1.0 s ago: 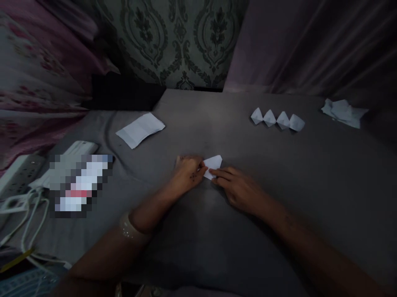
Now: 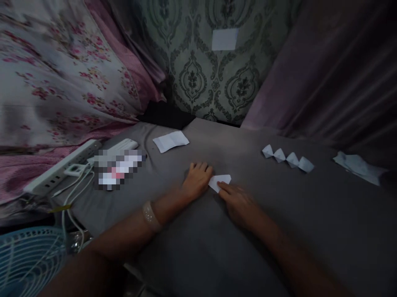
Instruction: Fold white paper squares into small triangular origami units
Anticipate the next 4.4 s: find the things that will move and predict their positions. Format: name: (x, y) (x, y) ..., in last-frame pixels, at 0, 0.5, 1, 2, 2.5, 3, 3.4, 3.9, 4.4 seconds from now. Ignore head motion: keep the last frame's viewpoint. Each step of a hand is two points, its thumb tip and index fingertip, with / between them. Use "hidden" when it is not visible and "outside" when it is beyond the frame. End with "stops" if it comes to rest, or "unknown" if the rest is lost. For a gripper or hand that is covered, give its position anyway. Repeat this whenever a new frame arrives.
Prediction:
left hand: (214, 179)/(213, 176) (223, 214)/(218, 191) (210, 185)/(206, 184) (216, 176)/(215, 172) (215, 180)/(217, 178) (216, 180)/(218, 182) (213, 180)/(216, 183) (209, 189)/(216, 186) (218, 182)/(210, 186)
right hand: (230, 199)/(218, 197) (229, 200)/(215, 192) (228, 200)/(217, 197) (222, 195)/(218, 196) (226, 186)/(226, 175) (228, 183)/(226, 182) (232, 186)/(226, 185) (230, 189)/(225, 183) (229, 186)/(230, 191)

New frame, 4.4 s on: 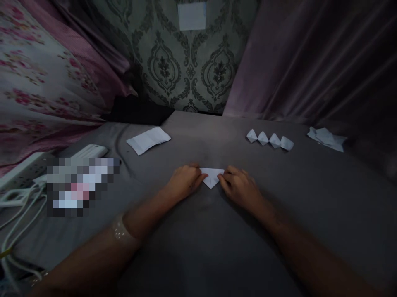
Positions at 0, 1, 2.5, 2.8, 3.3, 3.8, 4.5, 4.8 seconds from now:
left hand: (207, 175)/(200, 181) (210, 176)/(208, 176) (203, 176)/(200, 182) (203, 177)/(197, 183) (203, 177)/(197, 183) (203, 177)/(197, 182) (203, 178)/(211, 173) (209, 184)/(215, 182)
right hand: (219, 177)/(221, 182) (224, 176)/(220, 177) (225, 178)/(227, 186) (225, 178)/(227, 185) (224, 178)/(229, 186) (224, 178)/(232, 186) (226, 178)/(233, 181) (225, 182)/(217, 178)

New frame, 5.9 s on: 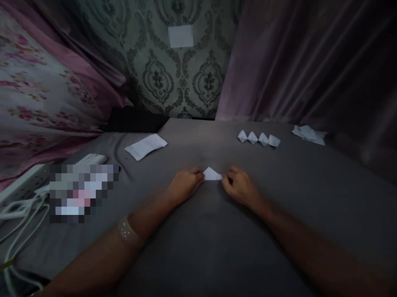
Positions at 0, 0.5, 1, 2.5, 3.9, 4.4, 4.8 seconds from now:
white folded origami paper: (212, 175) (207, 159) (222, 173) (208, 171) (211, 179) (208, 182) (208, 185)
left hand: (205, 180)/(204, 181) (202, 166)/(201, 170) (216, 174)/(215, 175) (207, 166)/(213, 170) (212, 170)/(214, 169) (208, 167)/(211, 168) (206, 165)/(208, 166)
right hand: (225, 176)/(223, 182) (229, 164)/(225, 162) (221, 170)/(220, 173) (215, 175)/(207, 167) (213, 168)/(211, 174) (210, 171)/(209, 177) (209, 173)/(212, 174)

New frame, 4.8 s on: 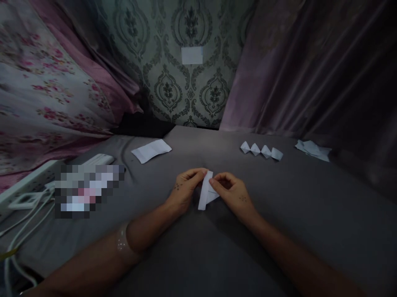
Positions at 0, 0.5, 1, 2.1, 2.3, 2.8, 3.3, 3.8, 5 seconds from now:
white folded origami paper: (208, 191) (212, 190) (212, 192) (206, 196) (205, 196) (206, 196) (205, 197) (208, 195) (221, 201)
left hand: (207, 171)/(209, 173) (212, 177)/(212, 176) (210, 177)/(210, 179) (207, 177)/(206, 179) (206, 177)/(205, 179) (207, 176)/(208, 179) (209, 175)/(207, 180) (211, 175)/(211, 179) (210, 182)/(217, 177)
right hand: (210, 179)/(212, 181) (210, 180)/(214, 175) (212, 177)/(213, 177) (208, 182)/(207, 177) (210, 183)/(205, 178) (217, 188)/(202, 177) (217, 190)/(202, 180) (211, 178)/(209, 184) (215, 184)/(216, 186)

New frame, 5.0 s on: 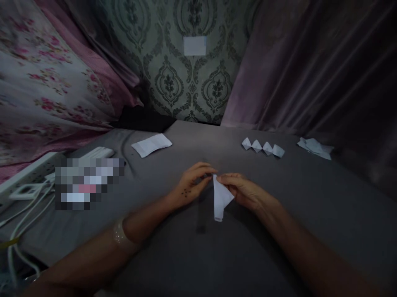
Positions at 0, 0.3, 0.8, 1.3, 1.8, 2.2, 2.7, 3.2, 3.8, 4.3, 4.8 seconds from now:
white folded origami paper: (221, 196) (229, 200) (225, 170) (226, 172) (224, 173) (225, 173) (217, 179) (213, 179) (213, 170) (214, 171) (215, 177)
left hand: (211, 177)/(218, 172) (212, 181)/(219, 181) (217, 183)/(214, 186) (218, 184)/(215, 187) (214, 183)/(212, 188) (216, 184)/(215, 188) (212, 171)/(211, 167) (212, 172)/(212, 173) (211, 168)/(211, 167) (212, 171)/(213, 169) (213, 172)/(213, 169)
right hand: (216, 179)/(217, 181) (217, 181)/(217, 185) (219, 175)/(216, 171) (226, 167)/(224, 169) (226, 165)/(226, 168) (226, 165)/(226, 168) (216, 171)/(216, 174) (213, 175)/(212, 179) (220, 179)/(213, 177) (221, 175)/(218, 173) (221, 174)/(216, 173)

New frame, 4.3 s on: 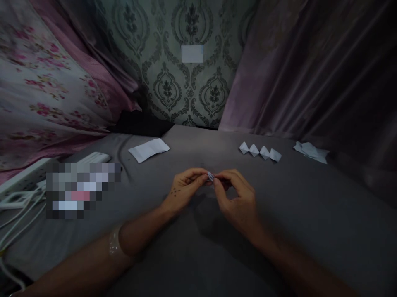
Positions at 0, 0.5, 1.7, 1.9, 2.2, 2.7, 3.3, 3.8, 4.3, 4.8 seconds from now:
white folded origami paper: (211, 177) (211, 183) (212, 183) (212, 183) (213, 182) (214, 183) (211, 186) stops
right hand: (217, 181)/(214, 180) (217, 180)/(212, 179) (217, 181)/(212, 182) (214, 180)/(214, 180) (214, 180)/(210, 181) (216, 183)/(213, 185) (211, 181)/(211, 183) (214, 184)/(207, 176) (214, 181)/(206, 172) (211, 179)/(207, 176)

